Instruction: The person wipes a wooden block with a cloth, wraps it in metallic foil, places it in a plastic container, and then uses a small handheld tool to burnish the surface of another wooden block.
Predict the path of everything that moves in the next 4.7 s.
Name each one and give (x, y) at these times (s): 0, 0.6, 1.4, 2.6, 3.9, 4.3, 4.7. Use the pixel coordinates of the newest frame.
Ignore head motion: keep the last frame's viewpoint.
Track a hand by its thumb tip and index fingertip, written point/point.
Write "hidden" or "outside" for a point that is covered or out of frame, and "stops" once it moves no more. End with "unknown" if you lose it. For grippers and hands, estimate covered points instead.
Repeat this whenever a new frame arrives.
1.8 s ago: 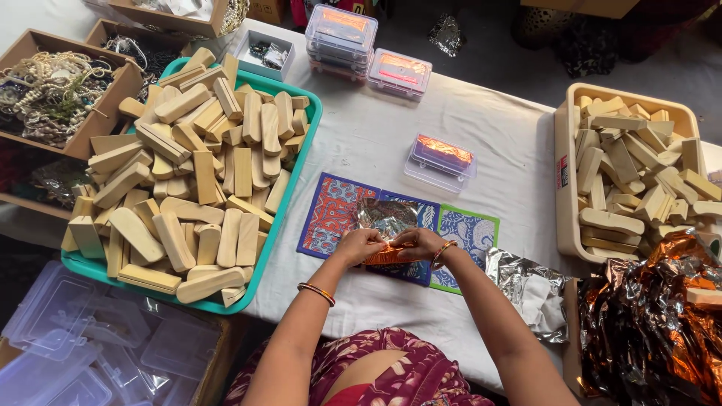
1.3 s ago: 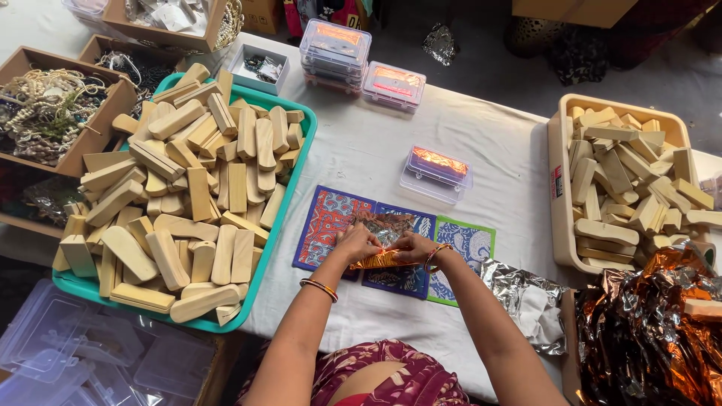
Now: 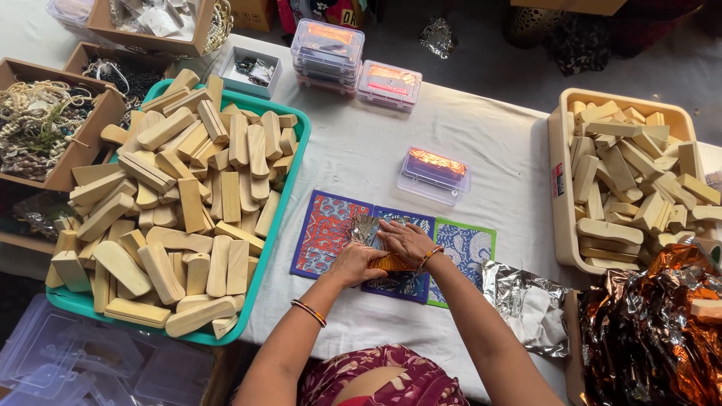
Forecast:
left hand: (385, 275)/(388, 253) (384, 272)/(378, 254) (374, 250)/(367, 242) (386, 260)/(389, 238) (398, 282)/(392, 260) (400, 273)/(393, 256) (392, 270)/(392, 249)
right hand: (391, 239)/(378, 231) (397, 270)/(401, 256) (397, 248)/(393, 238) (396, 237)/(384, 222) (403, 275)/(402, 265) (405, 257)/(404, 252) (400, 272)/(399, 255)

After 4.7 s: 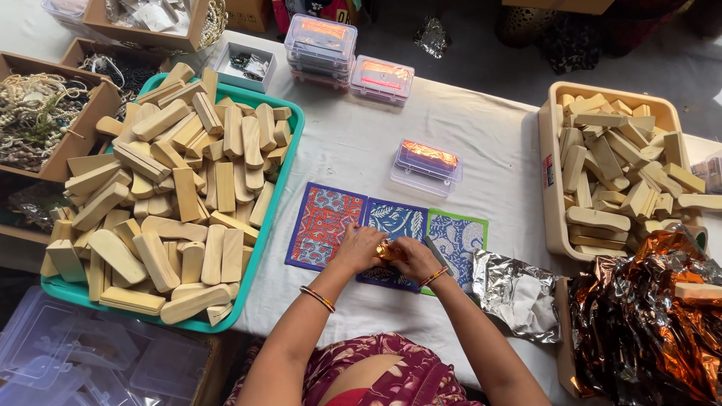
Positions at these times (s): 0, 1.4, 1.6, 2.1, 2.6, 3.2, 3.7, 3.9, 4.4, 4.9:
block wrapped in copper foil: (385, 250) (379, 226) (390, 219) (421, 179) (415, 160) (414, 171) (419, 170) (422, 171) (420, 173) (419, 161)
left hand: (386, 259)/(386, 239) (365, 231)/(380, 237) (375, 228)/(377, 228) (394, 163)/(408, 136) (400, 164)/(416, 140) (400, 161)/(408, 159) (399, 162)/(402, 166) (402, 163)/(403, 165) (394, 167)/(397, 163) (394, 190)/(400, 157)
right hand: (393, 262)/(392, 246) (393, 244)/(386, 220) (401, 240)/(400, 214) (434, 200)/(433, 174) (426, 177)/(421, 154) (417, 177)/(415, 153) (430, 184)/(430, 171) (436, 181)/(435, 179) (434, 184)/(443, 180) (428, 189)/(438, 172)

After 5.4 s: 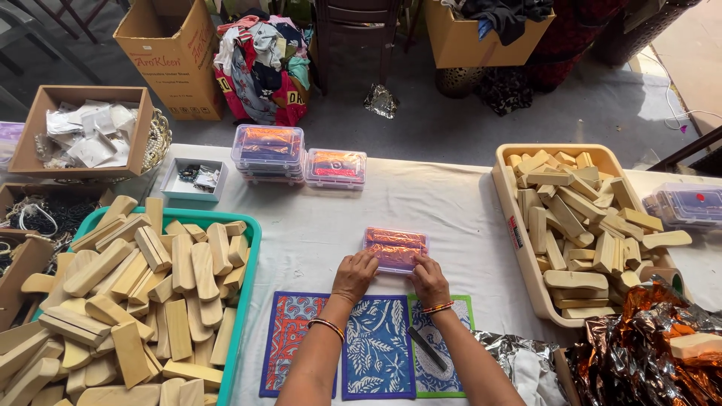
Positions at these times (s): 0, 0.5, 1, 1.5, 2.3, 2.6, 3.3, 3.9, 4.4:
block wrapped in copper foil: (394, 257) (384, 204) (378, 165) (340, 149) (331, 145) (331, 145) hidden hidden hidden
clear plastic container with lid: (395, 250) (388, 202) (384, 167) (348, 155) stops
flat grey metal file: (428, 348) (428, 348) (428, 348) (428, 348) (428, 348) (428, 348) (451, 379) outside outside
pale wooden block: hidden hidden hidden hidden hidden hidden (213, 374) (389, 378) (393, 384)
left hand: (379, 272)/(375, 262) (375, 282)/(362, 263) (374, 281)/(361, 266) (375, 284)/(363, 269) (370, 279)/(359, 264) (324, 268)/(310, 245) (259, 379)/(237, 375) (377, 364)/(388, 352) (379, 365)/(394, 352)
right hand: (409, 275)/(417, 271) (404, 221)/(410, 218) (401, 186)/(406, 185) (364, 169)/(375, 160) (398, 184)/(396, 181) (430, 343)/(430, 314) (452, 369)/(448, 348) outside outside

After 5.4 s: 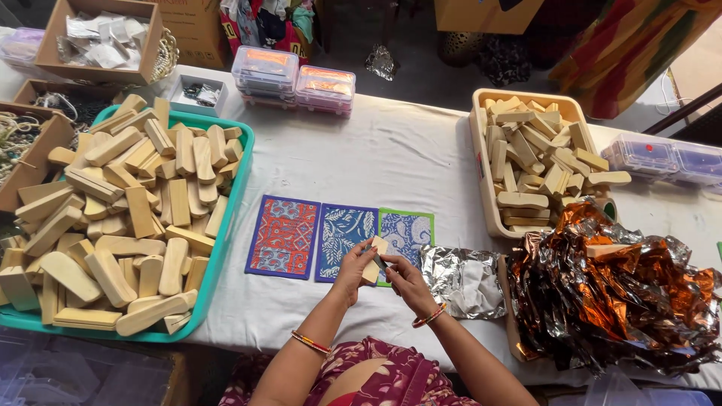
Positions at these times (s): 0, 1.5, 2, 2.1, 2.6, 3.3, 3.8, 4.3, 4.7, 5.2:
flat grey metal file: (380, 261) (365, 269) (369, 272) (369, 269) (367, 271) (370, 275) (362, 277) (340, 245) (338, 239) (368, 244)
pale wooden block: (373, 259) (353, 261) (360, 263) (361, 260) (356, 260) (359, 264) (356, 265) (352, 243) (351, 247) (358, 252)
rounded pale wooden block: (522, 201) (521, 204) (621, 294) (617, 290) (622, 309) stops
pair of pale wooden blocks: (525, 218) (525, 218) (525, 218) (525, 218) (518, 216) (598, 245) (612, 262) (603, 281) stops
left hand: (374, 247)/(376, 240) (349, 254)/(353, 251) (356, 254)/(358, 251) (357, 252)/(360, 248) (351, 252)/(354, 248) (356, 255)/(358, 251) (352, 254)/(357, 252) (329, 225)/(353, 226) (321, 225)/(355, 228) (351, 232)/(361, 235)
right hand: (388, 270)/(381, 259) (527, 207)/(526, 200) (600, 296)/(630, 305) (596, 287)/(632, 294) (533, 209)/(525, 193) (617, 231)/(645, 230) (607, 254)/(651, 257) (352, 258)/(350, 241) (353, 254)/(349, 238) (376, 244)/(382, 233)

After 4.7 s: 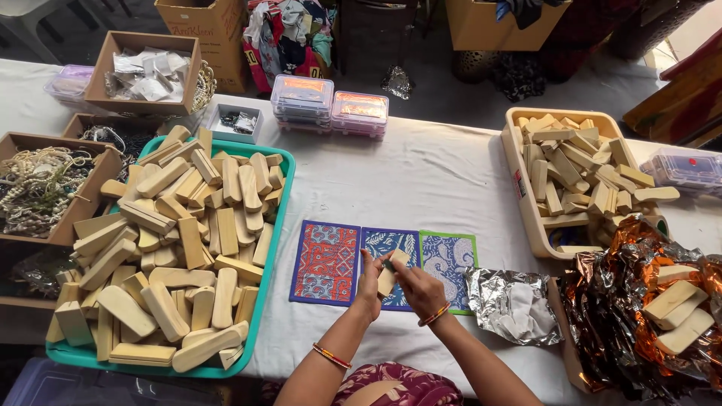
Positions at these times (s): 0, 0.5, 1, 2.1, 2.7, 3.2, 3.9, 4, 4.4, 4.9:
flat grey metal file: (390, 267) (419, 271) (396, 283) (399, 285) (417, 260) (400, 272) (445, 261) (433, 263) (418, 262) (405, 262)
pale wooden block: (391, 272) (398, 277) (402, 276) (411, 274) (404, 276) (407, 275) (402, 270) stops
left hand: (362, 250)/(393, 252) (390, 256)/(400, 259) (397, 271)/(406, 260) (403, 263)/(409, 255) (400, 260)/(408, 259) (400, 260)/(410, 260) (397, 255)/(406, 249) (394, 255)/(402, 248) (375, 248)/(404, 253) (381, 248)/(402, 251)
right hand: (396, 279)/(391, 263) (418, 269)/(424, 257) (409, 288)/(407, 274) (414, 287)/(411, 272) (416, 281)/(414, 265) (413, 284)/(415, 267) (445, 261)/(441, 253) (433, 267)/(428, 255) (412, 283)/(409, 265) (412, 279)/(409, 262)

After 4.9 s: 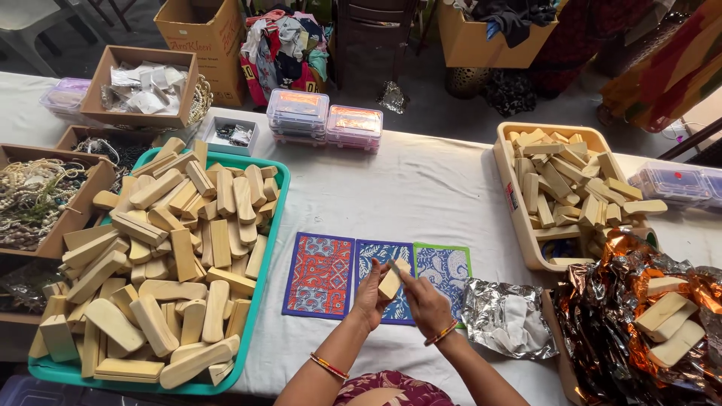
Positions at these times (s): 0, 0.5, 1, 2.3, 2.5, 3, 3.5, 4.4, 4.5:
flat grey metal file: (398, 273) (381, 287) (380, 292) (418, 259) (410, 264) (401, 266) (400, 267) (380, 291) (405, 273)
right hand: (405, 290)/(402, 272) (400, 294)/(397, 279) (399, 298)/(396, 281) (417, 275)/(418, 260) (407, 283)/(408, 269) (421, 275)/(414, 262) (408, 282)/(408, 271) (397, 297)/(399, 284) (399, 296)/(402, 282)

